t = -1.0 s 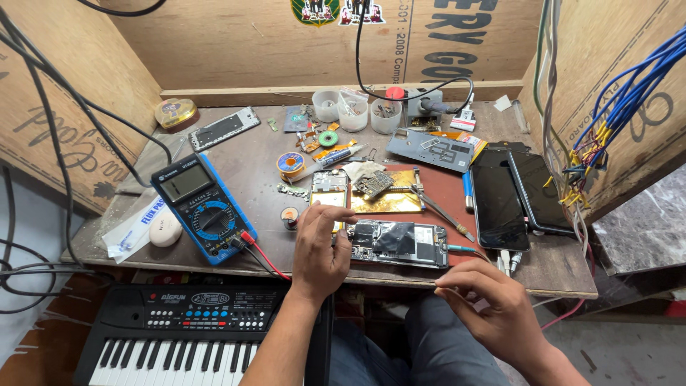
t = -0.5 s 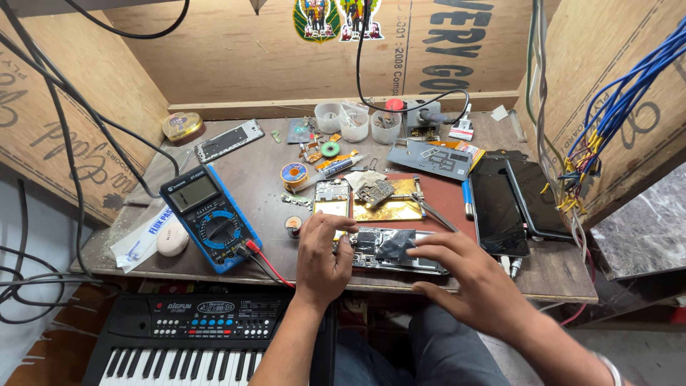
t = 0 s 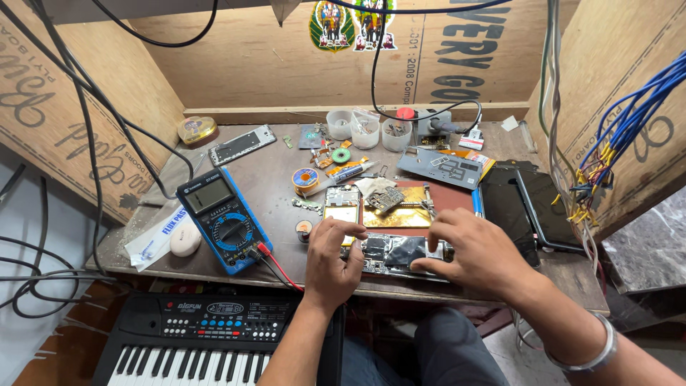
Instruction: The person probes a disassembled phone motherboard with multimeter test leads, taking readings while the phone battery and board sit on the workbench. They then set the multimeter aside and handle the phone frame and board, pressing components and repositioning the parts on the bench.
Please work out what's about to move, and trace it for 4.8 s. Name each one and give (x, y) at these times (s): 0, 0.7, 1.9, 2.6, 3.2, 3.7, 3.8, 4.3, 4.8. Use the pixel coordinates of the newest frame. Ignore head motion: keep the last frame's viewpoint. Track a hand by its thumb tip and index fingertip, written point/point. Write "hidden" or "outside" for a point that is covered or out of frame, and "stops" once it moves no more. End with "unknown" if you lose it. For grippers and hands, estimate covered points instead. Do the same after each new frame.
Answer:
thin black cover sheet: (405, 251) (371, 240) stops
left hand: (355, 242)/(360, 233) (369, 246)/(363, 222) stops
right hand: (415, 270)/(428, 241) (401, 262)/(393, 252) (390, 263)/(391, 260) (390, 261)/(391, 256) (409, 272)/(391, 266) (415, 277)/(391, 262) (414, 275)/(389, 263) (407, 274)/(391, 268) (406, 276)/(392, 269)

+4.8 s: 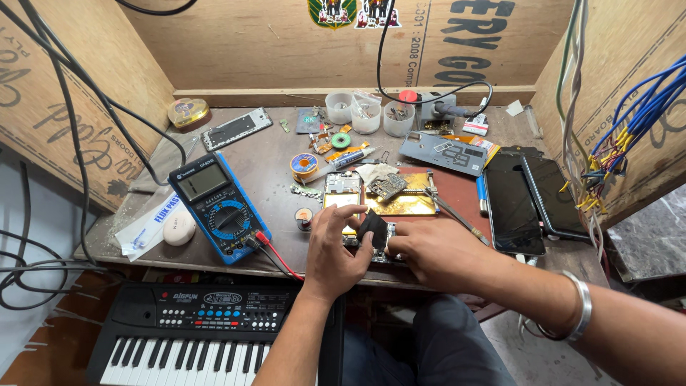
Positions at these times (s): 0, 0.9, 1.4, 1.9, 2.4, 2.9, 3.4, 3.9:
disassembled phone frame with motherboard: (391, 242) (391, 242) (391, 242) (391, 242) (407, 249) (408, 243) (411, 243) (404, 236)
thin black cover sheet: (373, 228) (374, 230) (374, 227) (376, 226) (407, 239) (407, 239) (407, 239) hidden
left hand: (369, 235)/(363, 207) (369, 236)/(363, 207) (369, 234)/(363, 207) (374, 239)/(366, 210) (371, 262)/(392, 224) (374, 257)/(391, 220) (396, 271)/(397, 228) (389, 261)/(395, 225)
right hand: (410, 264)/(395, 256) (411, 267)/(390, 257) (424, 265)/(392, 251) (405, 272)/(397, 259) (436, 271)/(431, 247) (402, 284)/(401, 239) (414, 274)/(410, 250) (419, 255)/(414, 241)

